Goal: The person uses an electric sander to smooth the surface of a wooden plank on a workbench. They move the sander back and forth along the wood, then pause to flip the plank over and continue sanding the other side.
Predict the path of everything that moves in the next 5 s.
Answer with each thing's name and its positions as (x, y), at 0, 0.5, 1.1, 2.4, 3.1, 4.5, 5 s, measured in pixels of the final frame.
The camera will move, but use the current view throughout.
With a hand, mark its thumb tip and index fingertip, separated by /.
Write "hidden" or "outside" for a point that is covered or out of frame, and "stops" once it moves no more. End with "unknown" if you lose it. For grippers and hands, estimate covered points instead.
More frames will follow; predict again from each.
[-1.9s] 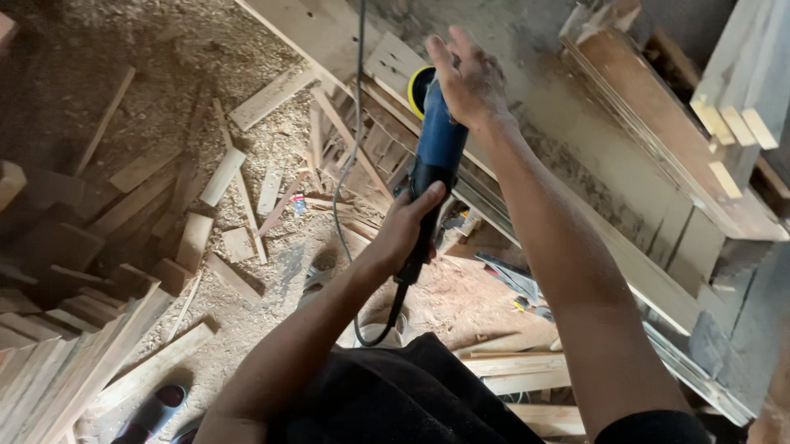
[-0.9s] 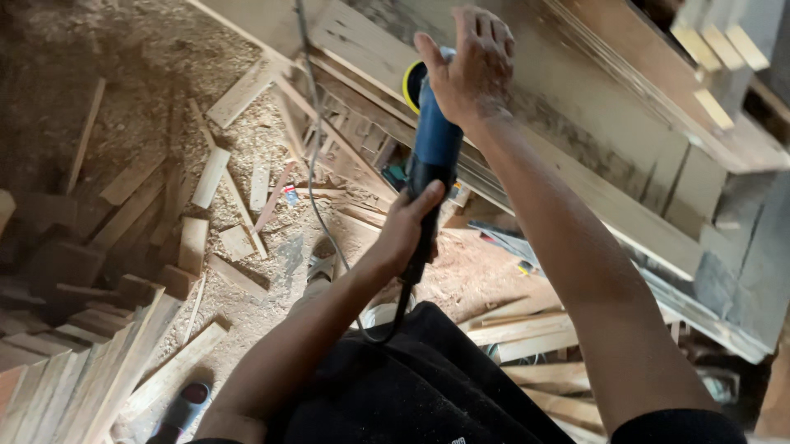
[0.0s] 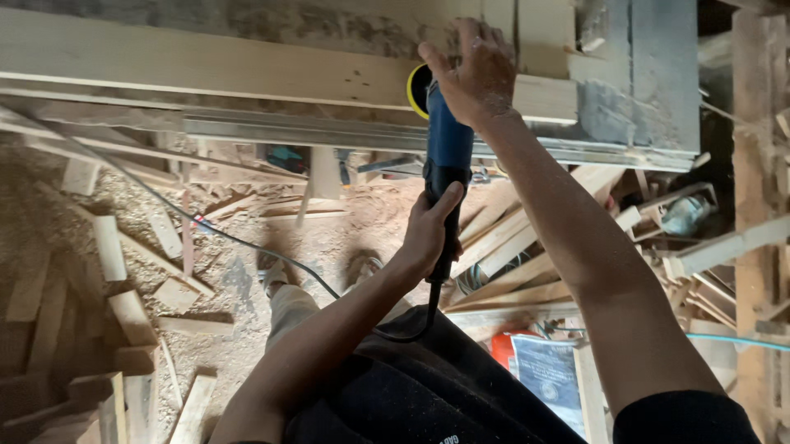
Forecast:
blue electric sander with yellow disc: (448, 155) (527, 157) (581, 161) (242, 116) (14, 101) (474, 137) (531, 139)
left hand: (459, 185)/(453, 203) (541, 185)/(527, 204) (599, 187)/(578, 202) (251, 146)/(271, 167) outside/(66, 162) (480, 166)/(472, 187) (544, 169)/(530, 186)
right hand: (425, 47)/(452, 24) (520, 57)/(544, 45) (584, 64)/(599, 62) outside outside (467, 28)/(491, 27) (534, 37)/(551, 39)

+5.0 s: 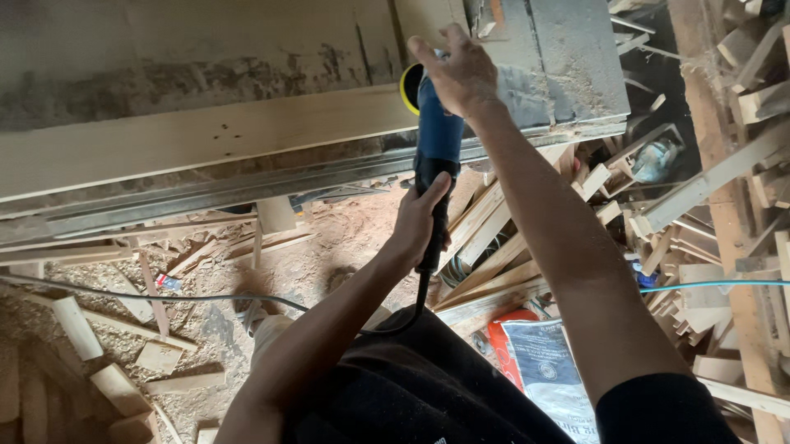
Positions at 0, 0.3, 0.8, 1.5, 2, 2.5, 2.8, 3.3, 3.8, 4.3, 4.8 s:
blue electric sander with yellow disc: (437, 146) (470, 144) (464, 156) (117, 206) outside outside (5, 244) (266, 198) (410, 171) (484, 156) (490, 139)
left hand: (449, 179)/(446, 195) (482, 173)/(474, 188) (481, 185)/(476, 200) (138, 243)/(171, 236) outside outside (17, 287)/(67, 288) (271, 238)/(296, 246) (415, 204)/(418, 223) (495, 183)/(488, 203) (505, 167)/(498, 186)
right hand: (412, 40)/(438, 33) (451, 37)/(472, 33) (429, 55)/(451, 30) outside outside outside outside (192, 94)/(214, 54) (379, 70)/(399, 45) (470, 58)/(484, 41) (479, 34)/(491, 17)

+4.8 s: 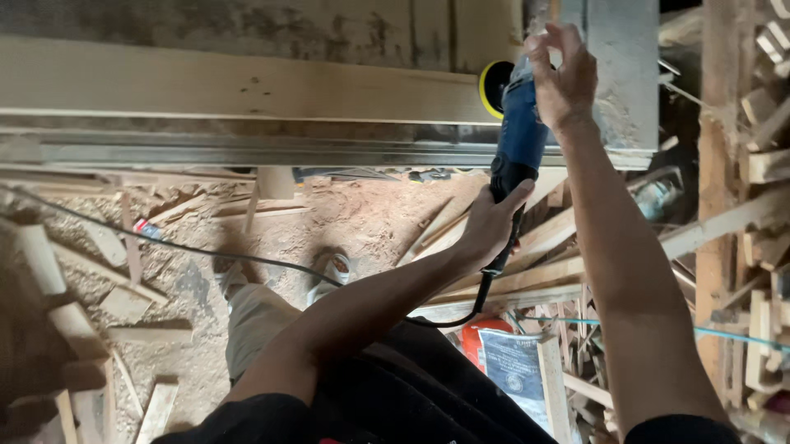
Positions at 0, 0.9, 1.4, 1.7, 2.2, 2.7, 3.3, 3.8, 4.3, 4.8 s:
blue electric sander with yellow disc: (518, 150) (141, 131) outside outside (155, 141) (318, 143) (451, 142) (511, 154) (469, 172) (334, 175)
left hand: (530, 182)/(517, 200) (151, 174)/(187, 184) outside outside (146, 177)/(169, 221) (312, 174)/(314, 198) (454, 172)/(441, 195) (517, 191)/(506, 203) (484, 207)/(474, 218) (357, 208)/(362, 217)
right hand: (532, 40)/(546, 25) outside outside outside outside (297, 0)/outside (465, 20)/(487, 23) (525, 47)/(539, 44) (441, 67)/(469, 26) (250, 66)/(277, 0)

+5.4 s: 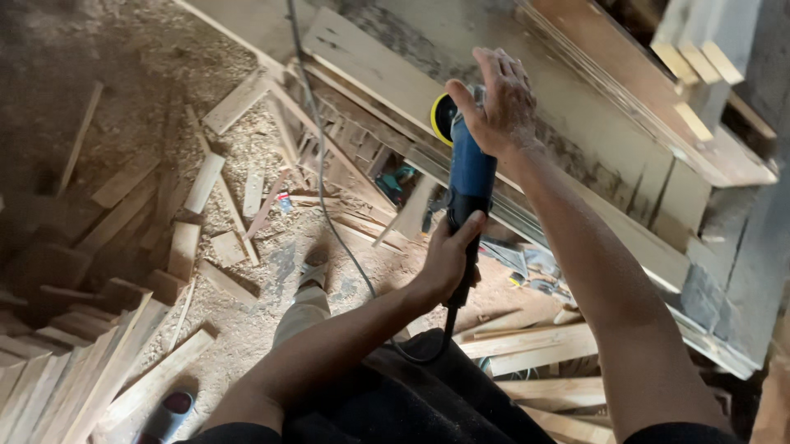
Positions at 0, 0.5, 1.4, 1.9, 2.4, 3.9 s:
blue electric sander with yellow disc: (470, 183) (379, 126) (464, 195) (602, 288) (668, 326) (443, 158)
left hand: (481, 214)/(473, 227) (384, 160)/(392, 169) (461, 224)/(453, 233) (610, 317)/(584, 324) (682, 356)/(651, 358) (446, 188)/(439, 204)
right hand: (454, 84)/(476, 51) (342, 17)/outside (461, 92)/(493, 74) (622, 205)/(646, 198) (695, 255)/(711, 250) (432, 53)/(456, 39)

